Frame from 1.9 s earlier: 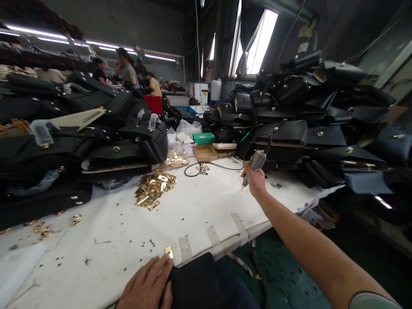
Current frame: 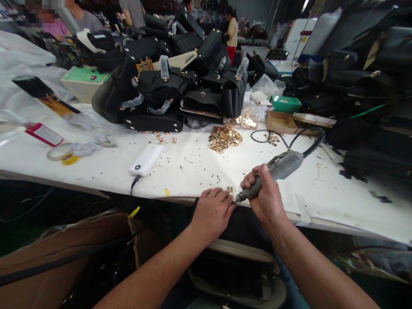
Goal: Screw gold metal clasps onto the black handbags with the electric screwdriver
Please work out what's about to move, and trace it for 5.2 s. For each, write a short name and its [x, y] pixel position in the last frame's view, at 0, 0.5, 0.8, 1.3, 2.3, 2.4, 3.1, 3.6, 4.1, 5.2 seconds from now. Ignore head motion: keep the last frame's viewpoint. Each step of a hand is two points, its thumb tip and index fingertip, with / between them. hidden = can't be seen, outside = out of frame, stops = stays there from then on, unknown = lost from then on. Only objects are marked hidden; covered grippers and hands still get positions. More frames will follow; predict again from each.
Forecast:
grey electric screwdriver: [271, 174] [271, 176] [271, 176] [271, 177] [272, 176] [276, 174] [257, 161] [248, 160] [246, 161] [265, 168]
black handbag: [236, 253] [235, 253] [235, 253] [235, 254] [236, 253] [235, 253] [231, 248] [231, 247] [232, 249] [234, 251]
right hand: [265, 165]/[256, 173] [260, 168]/[254, 177] [259, 169]/[253, 179] [259, 171]/[252, 180] [260, 169]/[254, 177] [263, 167]/[256, 174] [240, 160]/[238, 168] [228, 163]/[232, 172] [229, 164]/[231, 169] [249, 166]/[248, 176]

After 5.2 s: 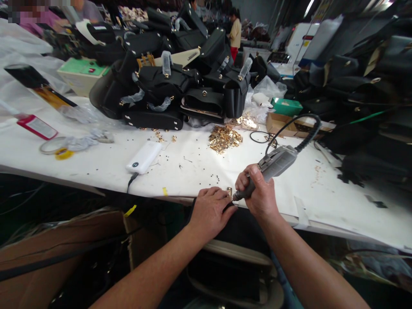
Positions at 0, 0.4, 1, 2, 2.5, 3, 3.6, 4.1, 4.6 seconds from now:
grey electric screwdriver: [267, 170] [266, 171] [265, 171] [266, 166] [258, 167] [261, 171] [257, 170] [256, 172] [248, 167]
right hand: [251, 167]/[249, 177] [250, 168]/[249, 179] [248, 169]/[248, 179] [248, 164]/[248, 175] [239, 167]/[241, 177] [241, 170]/[243, 179] [236, 171]/[239, 178] [234, 173]/[239, 180] [228, 170]/[234, 181]

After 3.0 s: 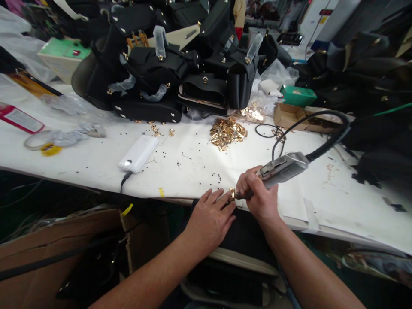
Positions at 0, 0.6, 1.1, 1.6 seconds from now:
grey electric screwdriver: [272, 175] [267, 174] [266, 175] [255, 169]
right hand: [247, 174]/[249, 183] [242, 174]/[244, 182] [239, 176]/[245, 185] [232, 173]/[238, 185]

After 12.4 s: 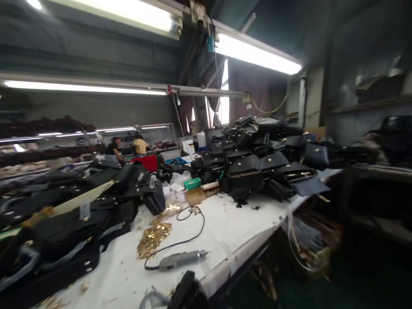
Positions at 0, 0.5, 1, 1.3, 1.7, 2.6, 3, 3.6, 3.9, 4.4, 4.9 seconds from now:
gold metal clasp: hidden hidden hidden hidden hidden hidden hidden hidden hidden [143, 239] [155, 293]

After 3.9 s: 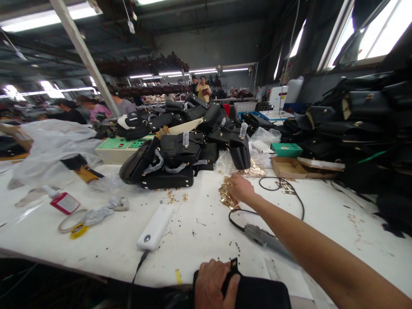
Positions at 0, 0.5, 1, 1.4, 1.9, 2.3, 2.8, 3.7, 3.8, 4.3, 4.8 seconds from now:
black handbag: [248, 294] [250, 300] outside outside outside outside outside outside outside outside [240, 295]
gold metal clasp: hidden [228, 184] [251, 264] [255, 275] [261, 287] [246, 285] [247, 287] [244, 282] [244, 280] [244, 285] [238, 271]
left hand: [232, 274]/[233, 274] [232, 271]/[234, 279] [238, 289]/[244, 291] [249, 308]/outside outside outside/[251, 300] [241, 299]/[246, 292] [243, 290]/[245, 277] [243, 288]/[245, 276] [242, 295]/[247, 282] [234, 282]/[238, 275]
right hand: [228, 188]/[227, 186] [227, 187]/[228, 187] [250, 262]/[247, 259] [262, 285]/[253, 259] [257, 292]/[241, 262] [249, 296]/[240, 258] [248, 293]/[240, 265] [252, 285]/[243, 277] [252, 283]/[241, 276] [247, 288]/[239, 280] unknown

